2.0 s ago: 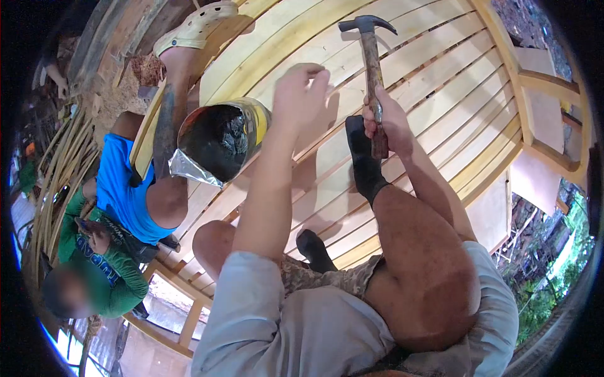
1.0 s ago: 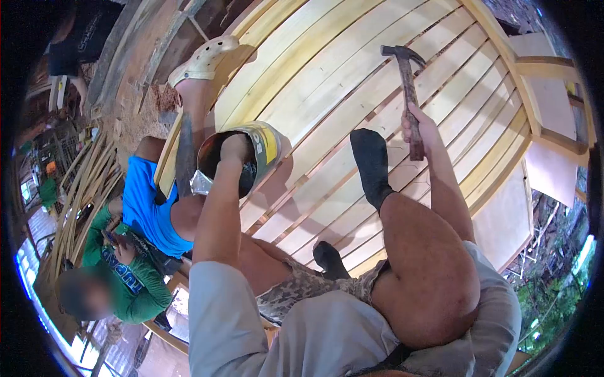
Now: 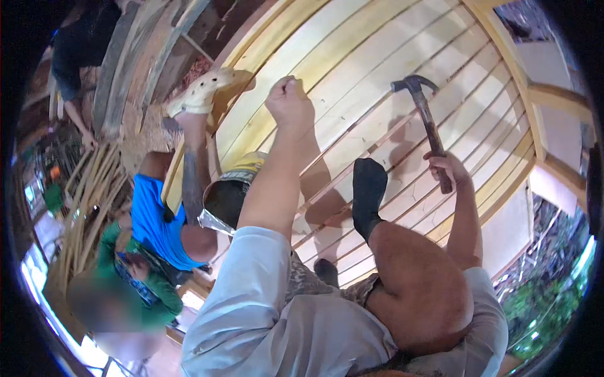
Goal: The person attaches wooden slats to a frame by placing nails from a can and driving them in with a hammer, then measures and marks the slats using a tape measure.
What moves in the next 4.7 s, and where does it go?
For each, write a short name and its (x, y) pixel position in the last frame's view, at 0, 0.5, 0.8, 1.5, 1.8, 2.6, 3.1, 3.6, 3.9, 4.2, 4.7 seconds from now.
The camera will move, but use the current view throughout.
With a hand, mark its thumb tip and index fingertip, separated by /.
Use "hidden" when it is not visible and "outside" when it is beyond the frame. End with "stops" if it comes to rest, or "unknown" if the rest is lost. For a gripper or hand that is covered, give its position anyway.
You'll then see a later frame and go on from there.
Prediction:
claw hammer with wooden handle: (427, 121) (421, 127) (411, 129) (411, 129) (411, 129) (416, 125) (421, 130) (346, 67) (337, 80) (340, 96) (329, 91)
yellow and green tin can of nails: (233, 193) (233, 193) (233, 193) (245, 159) (241, 143) (230, 145) stops
black and yellow tape measure: hidden hidden (250, 190) (256, 155) (261, 145) (265, 150) stops
left hand: (295, 81)/(298, 80) (322, 159)/(327, 161) (273, 279)/(274, 278) (230, 249)/(223, 235) (239, 238)/(238, 228) (313, 111)/(317, 114) (295, 83)/(297, 81) (295, 81)/(297, 78) (298, 80)/(298, 78) (295, 82)/(296, 81) (296, 85)/(294, 81)
right hand: (431, 159)/(428, 159) (418, 154)/(430, 151) (278, 175)/(289, 154) (271, 157)/(271, 152) (267, 145)/(271, 142) (406, 135)/(418, 124) (417, 157)/(420, 146) (352, 92)/(353, 86) (349, 102)/(354, 97) (348, 115)/(352, 112) (344, 113)/(349, 112)

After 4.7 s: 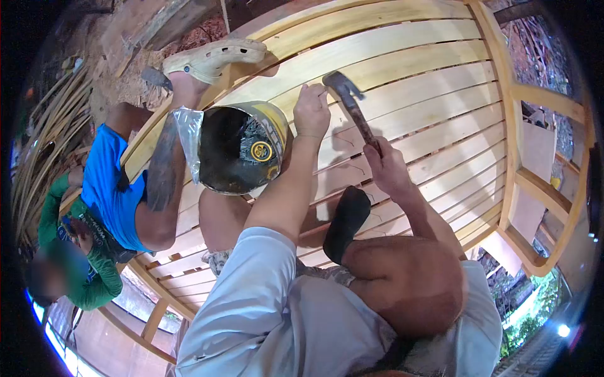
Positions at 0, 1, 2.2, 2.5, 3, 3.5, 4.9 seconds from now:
claw hammer with wooden handle: (357, 117) (402, 113) (402, 116) (403, 120) (400, 117) (399, 118) (355, 92)
left hand: (323, 94)/(323, 89) (256, 133)/(252, 128) (237, 118)/(235, 115) (238, 112)/(240, 107) (329, 153)/(325, 141) (306, 59)/(302, 57) (314, 65)/(313, 63)
right hand: (367, 148)/(370, 147) (405, 144)/(417, 142) (404, 143)/(417, 138) (405, 143)/(417, 139) (401, 141)/(414, 135) (400, 141)/(416, 136) (360, 120)/(365, 116)

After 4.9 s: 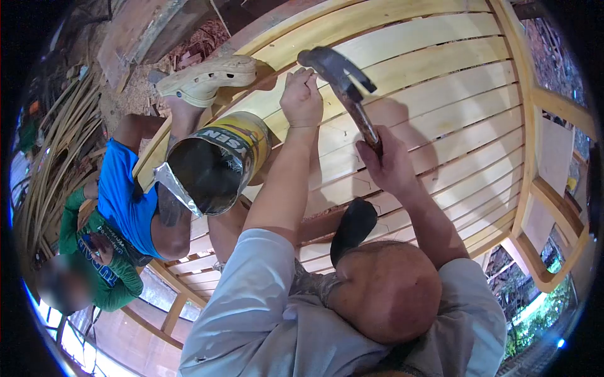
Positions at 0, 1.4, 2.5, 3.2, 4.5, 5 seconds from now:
claw hammer with wooden handle: (357, 111) (405, 118) (405, 121) (415, 140) (399, 128) (323, 197)
black and yellow tape measure: hidden hidden (227, 169) (395, 180) (399, 139) (313, 234)
left hand: (313, 75)/(312, 74) (293, 182)/(291, 171) (230, 184)/(221, 175) (332, 239)/(329, 221) (204, 226)/(201, 223) (157, 216)/(152, 211)
right hand: (361, 144)/(368, 137) (396, 137)/(396, 142) (397, 133)/(397, 137) (380, 186)/(389, 162) (384, 121)/(385, 128) (303, 222)/(310, 216)

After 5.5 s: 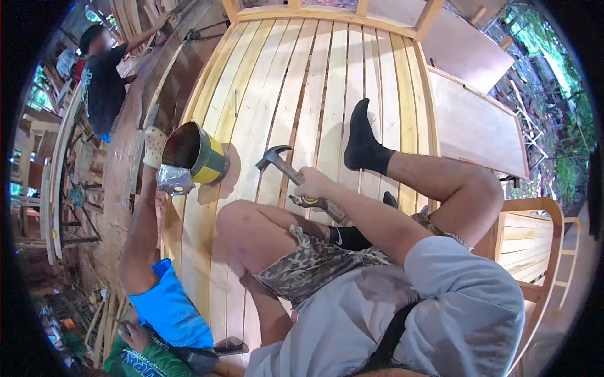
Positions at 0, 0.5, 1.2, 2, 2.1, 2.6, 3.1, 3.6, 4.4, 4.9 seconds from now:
claw hammer with wooden handle: (295, 177) (296, 182) (303, 189) stops
black and yellow tape measure: (309, 199) (319, 194) (291, 148) (305, 155) (305, 152) (297, 154) (306, 158) (316, 163) (336, 158) (340, 44)
left hand: (210, 284)/(213, 277) (295, 192)/(289, 188) (281, 139)/(283, 140) (308, 154)/(302, 160) (307, 154)/(301, 158) (300, 158)/(296, 155) (307, 150)/(301, 150) (318, 154)/(319, 156) (217, 198)/(211, 195) (246, 270)/(226, 279)
right hand: (298, 191)/(303, 178) (318, 177)/(311, 176) (304, 144)/(298, 151) (320, 143)/(320, 151) (324, 139)/(323, 147) (310, 145)/(311, 149) (225, 109)/(225, 102) (312, 174)/(316, 150) (321, 158)/(322, 154) (318, 45)/(328, 48)

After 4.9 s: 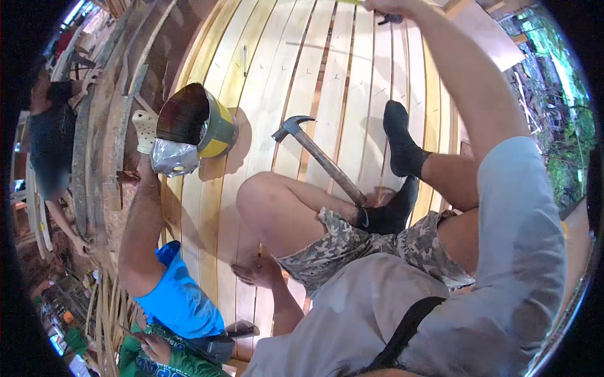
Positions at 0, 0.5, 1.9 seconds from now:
black and yellow tape measure: (389, 13) (416, 44) (406, 58)
white pen: (245, 60) (245, 60) (184, 103)
left hand: (258, 253)/(236, 263) (248, 253)/(229, 261) (158, 118)/(158, 123)
right hand: (364, 8)/(373, 14) (400, 40)/(405, 47) (388, 55)/(389, 54)

